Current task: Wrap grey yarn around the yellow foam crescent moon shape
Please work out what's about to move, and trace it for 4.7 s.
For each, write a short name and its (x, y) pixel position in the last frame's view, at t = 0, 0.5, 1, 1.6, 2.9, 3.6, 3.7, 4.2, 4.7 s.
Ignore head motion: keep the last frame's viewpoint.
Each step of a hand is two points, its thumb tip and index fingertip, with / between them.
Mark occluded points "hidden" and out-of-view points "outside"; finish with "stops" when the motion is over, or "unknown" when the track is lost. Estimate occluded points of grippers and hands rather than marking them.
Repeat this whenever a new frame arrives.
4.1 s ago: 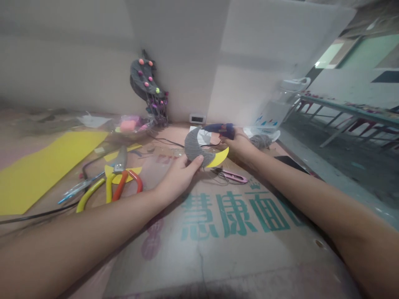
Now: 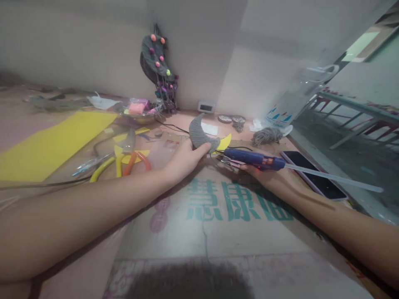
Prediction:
yellow foam crescent wrapped in grey yarn: (204, 140) (203, 140) (203, 139) (203, 140) (203, 139) (206, 141) (208, 142) (217, 153) (213, 138)
blue hot glue gun: (256, 159) (259, 156) (261, 154) (263, 151) (261, 155) (282, 129) (274, 124) (223, 120) (235, 122)
left hand: (212, 145)/(205, 154) (211, 145)/(207, 154) (211, 144)/(204, 155) (211, 145)/(206, 154) (212, 145)/(205, 153) (214, 146)/(213, 151) (214, 146)/(213, 148) (215, 149)/(216, 143) (210, 154)/(214, 139)
right hand: (239, 163)/(237, 156) (241, 161)/(240, 157) (244, 159)/(246, 160) (245, 156)/(250, 152) (242, 160)/(243, 159) (261, 137)/(253, 146) (255, 133)/(249, 140) (221, 127)/(224, 130) (240, 142)/(230, 141)

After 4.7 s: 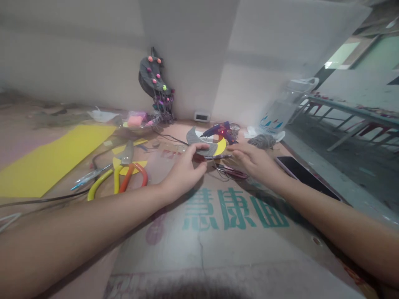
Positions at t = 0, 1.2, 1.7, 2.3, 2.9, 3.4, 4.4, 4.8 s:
yellow foam crescent wrapped in grey yarn: (207, 147) (212, 155) (211, 155) (212, 155) (216, 149) (210, 153) (211, 159) (212, 160)
left hand: (204, 163)/(208, 148) (216, 168)/(210, 163) (219, 172)/(211, 164) (204, 148)/(210, 155) (199, 147)/(205, 153) (201, 148)/(204, 155) (209, 159)/(207, 148) (211, 161)/(210, 150)
right hand: (233, 150)/(224, 149) (230, 158)/(227, 154) (230, 161)/(230, 163) (230, 162)/(232, 166) (233, 156)/(234, 160) (226, 163)/(230, 167) (223, 164)/(228, 167) (224, 162)/(228, 164)

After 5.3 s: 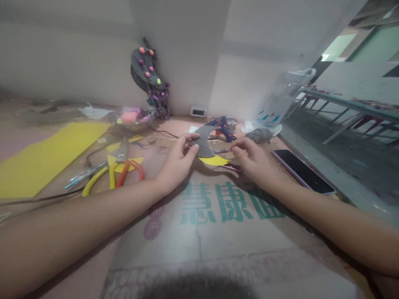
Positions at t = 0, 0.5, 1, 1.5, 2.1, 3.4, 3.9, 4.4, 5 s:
left hand: (199, 146)/(200, 138) (204, 145)/(204, 138) (207, 148)/(209, 149) (213, 159)/(212, 157) (214, 163)/(216, 159) (211, 153)/(211, 149) (211, 153)/(212, 149) (213, 157)/(213, 152) (213, 156)/(213, 152)
right hand: (232, 147)/(231, 150) (226, 155)/(225, 159) (232, 149)/(233, 144) (223, 158)/(227, 172) (218, 163)/(224, 173) (219, 162)/(220, 165) (223, 161)/(227, 161) (221, 158)/(219, 160) (220, 162)/(220, 165)

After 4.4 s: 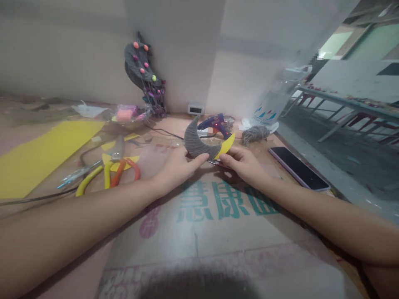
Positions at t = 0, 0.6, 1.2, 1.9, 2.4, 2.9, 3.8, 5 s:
yellow foam crescent wrapped in grey yarn: (201, 148) (200, 147) (195, 140) (199, 146) (199, 147) (201, 147) stops
pink thread snips: (215, 163) (215, 163) (214, 161) (220, 157) (218, 156) (217, 157) (218, 164) (217, 160)
left hand: (209, 155)/(210, 149) (209, 154)/(209, 149) (203, 146)/(199, 155) (199, 145)/(203, 148) (202, 146)/(205, 147) (201, 147)/(205, 149) (201, 146)/(205, 148) (203, 150)/(206, 150)
right hand: (218, 155)/(216, 157) (217, 160)/(216, 162) (219, 164)/(211, 163) (223, 158)/(216, 153) (224, 160)/(214, 154) (223, 161)/(213, 157) (226, 165)/(216, 160) (223, 162)/(213, 158)

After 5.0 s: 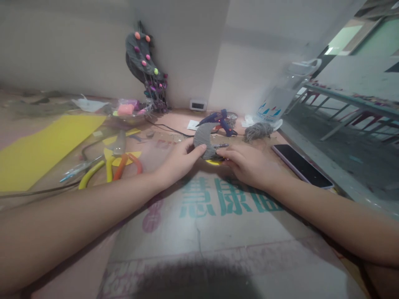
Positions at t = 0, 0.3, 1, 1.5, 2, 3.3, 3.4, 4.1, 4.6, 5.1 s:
pink thread snips: (219, 156) (220, 160) (223, 155) (222, 155) (222, 156) (223, 162) (221, 169) (222, 156) stops
right hand: (226, 159)/(215, 154) (227, 160)/(216, 157) (228, 157)/(219, 151) (229, 157)/(218, 153) (229, 157)/(219, 152) (229, 165)/(218, 158) (227, 170)/(217, 164) (227, 157)/(218, 152) (225, 158)/(217, 153) (225, 159)/(216, 156)

